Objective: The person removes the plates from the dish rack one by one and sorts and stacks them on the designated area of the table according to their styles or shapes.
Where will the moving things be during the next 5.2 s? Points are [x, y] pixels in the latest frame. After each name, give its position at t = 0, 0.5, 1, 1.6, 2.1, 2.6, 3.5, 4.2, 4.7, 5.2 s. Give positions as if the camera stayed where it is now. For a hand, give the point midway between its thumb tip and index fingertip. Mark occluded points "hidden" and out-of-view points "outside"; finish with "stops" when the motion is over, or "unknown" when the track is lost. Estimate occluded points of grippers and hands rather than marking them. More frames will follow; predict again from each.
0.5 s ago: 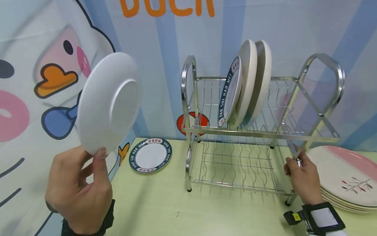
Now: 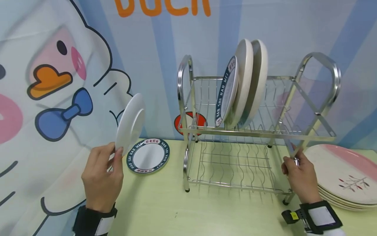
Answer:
small white plate with teal lettered rim: [130, 126] [146, 142] [151, 148] [151, 154] stops
left hand: [125, 146] [140, 151] [149, 158] [155, 165] [158, 167] [157, 166] [170, 161] [195, 151] [212, 126] [224, 108]
right hand: [280, 147] [280, 147] [281, 147] [279, 148] [280, 147] [280, 146] [277, 154] stops

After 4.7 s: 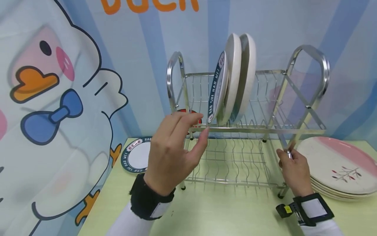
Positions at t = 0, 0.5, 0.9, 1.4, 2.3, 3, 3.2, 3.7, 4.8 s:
small white plate with teal lettered rim: [217, 87] [217, 87] [219, 86] [217, 82] [186, 57] [137, 75] [121, 80] [76, 97] [141, 145]
left hand: [203, 124] [215, 105] [217, 106] [212, 102] [179, 100] unknown

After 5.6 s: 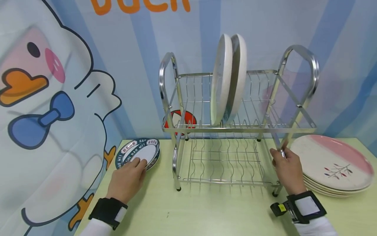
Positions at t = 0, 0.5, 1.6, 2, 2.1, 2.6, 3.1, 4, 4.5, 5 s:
left hand: [148, 165] [149, 167] [149, 168] [150, 170] [151, 170] [162, 172] [174, 169] [210, 120] [218, 99] [218, 102]

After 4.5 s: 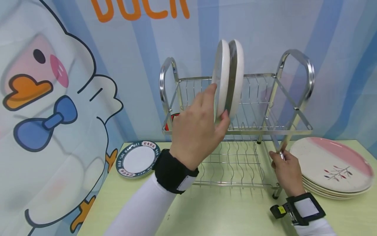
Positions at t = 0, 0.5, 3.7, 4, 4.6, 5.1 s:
large white and green plate: [221, 82] [220, 81] hidden [68, 97] [109, 126] [123, 136]

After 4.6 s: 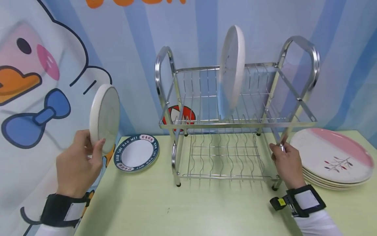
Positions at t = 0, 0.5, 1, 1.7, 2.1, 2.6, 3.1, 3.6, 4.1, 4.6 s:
large white and green plate: [105, 121] [122, 131] [130, 136] [133, 145] [134, 147] [136, 148] [136, 149] [136, 149] [135, 150] [138, 150]
left hand: [106, 137] [119, 142] [128, 147] [136, 156] [139, 160] [140, 162] [142, 165] [143, 166] [144, 166] [147, 163]

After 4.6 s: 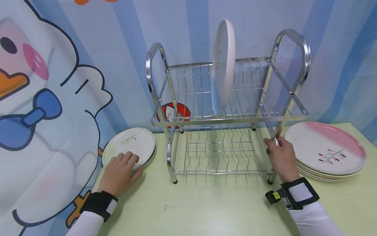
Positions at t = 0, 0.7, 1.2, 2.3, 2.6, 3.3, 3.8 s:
left hand: [143, 161] [150, 155] [165, 154] [222, 97] [225, 93] stops

